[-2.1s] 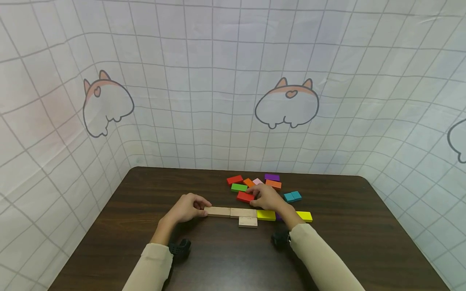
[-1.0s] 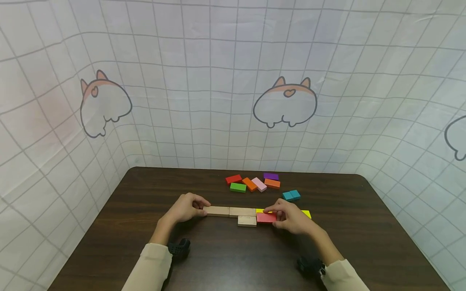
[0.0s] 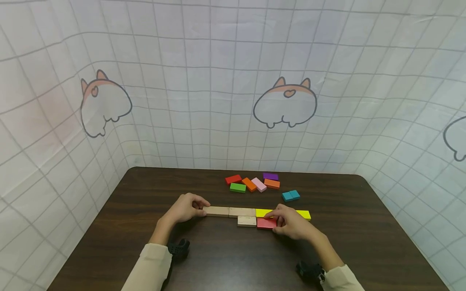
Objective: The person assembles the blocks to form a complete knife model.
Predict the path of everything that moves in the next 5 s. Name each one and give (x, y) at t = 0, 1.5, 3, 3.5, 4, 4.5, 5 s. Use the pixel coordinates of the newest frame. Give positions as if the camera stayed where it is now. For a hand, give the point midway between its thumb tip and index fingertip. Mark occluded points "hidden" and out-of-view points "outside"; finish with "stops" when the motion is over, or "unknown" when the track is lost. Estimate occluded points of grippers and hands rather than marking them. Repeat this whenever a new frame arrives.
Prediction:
right hand: (266, 221) (267, 219) (273, 197) (274, 183) stops

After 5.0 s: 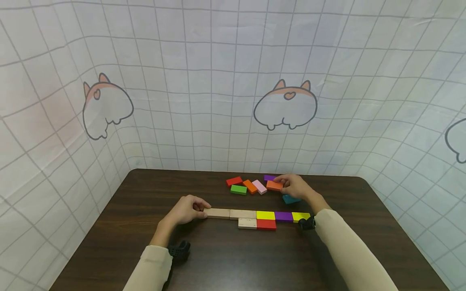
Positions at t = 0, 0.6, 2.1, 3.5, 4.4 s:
coral-orange block: (275, 186) (282, 191) (290, 226) (287, 227) (285, 226)
right hand: (275, 184) (283, 190) (290, 222) stops

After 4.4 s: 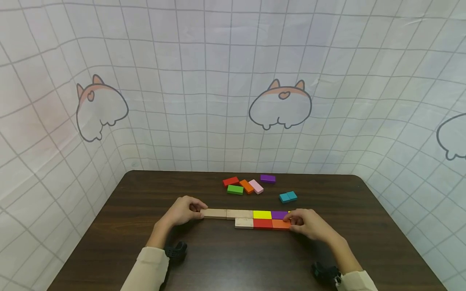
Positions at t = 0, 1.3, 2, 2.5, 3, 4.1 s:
pink block: (256, 187) (256, 187) (256, 187) (256, 187) (257, 185) (268, 189)
right hand: (283, 222) (277, 198) (259, 186) (256, 184) (255, 184) (267, 187)

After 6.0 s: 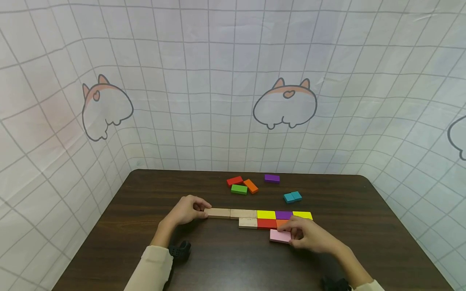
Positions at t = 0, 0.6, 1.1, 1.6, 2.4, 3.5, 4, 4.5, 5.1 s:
pink block: (280, 236) (259, 234) (252, 233) stops
right hand: (281, 233) (261, 232) (255, 229) (254, 231) (251, 229) (267, 186) (275, 177) (274, 177) (271, 179)

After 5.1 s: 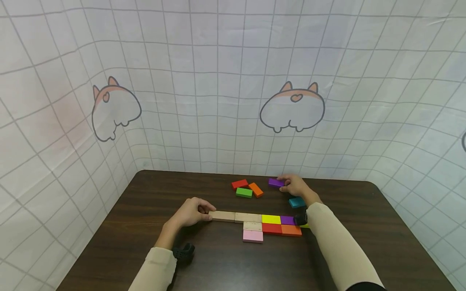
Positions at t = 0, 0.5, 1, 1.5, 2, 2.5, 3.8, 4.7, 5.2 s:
purple block: (277, 183) (277, 185) (279, 186) (280, 192) (284, 201) (286, 209) (277, 239) stops
right hand: (276, 183) (276, 184) (277, 185) (280, 190) (283, 201) (286, 209) (277, 236) stops

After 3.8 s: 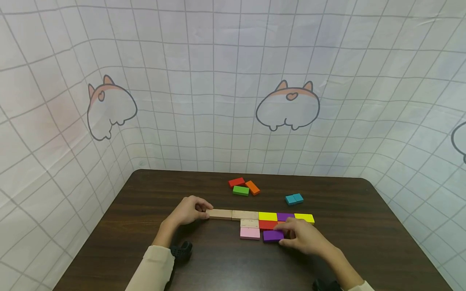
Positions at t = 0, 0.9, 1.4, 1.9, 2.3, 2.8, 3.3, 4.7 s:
right hand: (273, 233) (275, 234) (273, 232) (272, 232) (273, 232) (272, 222) (257, 192) (252, 185)

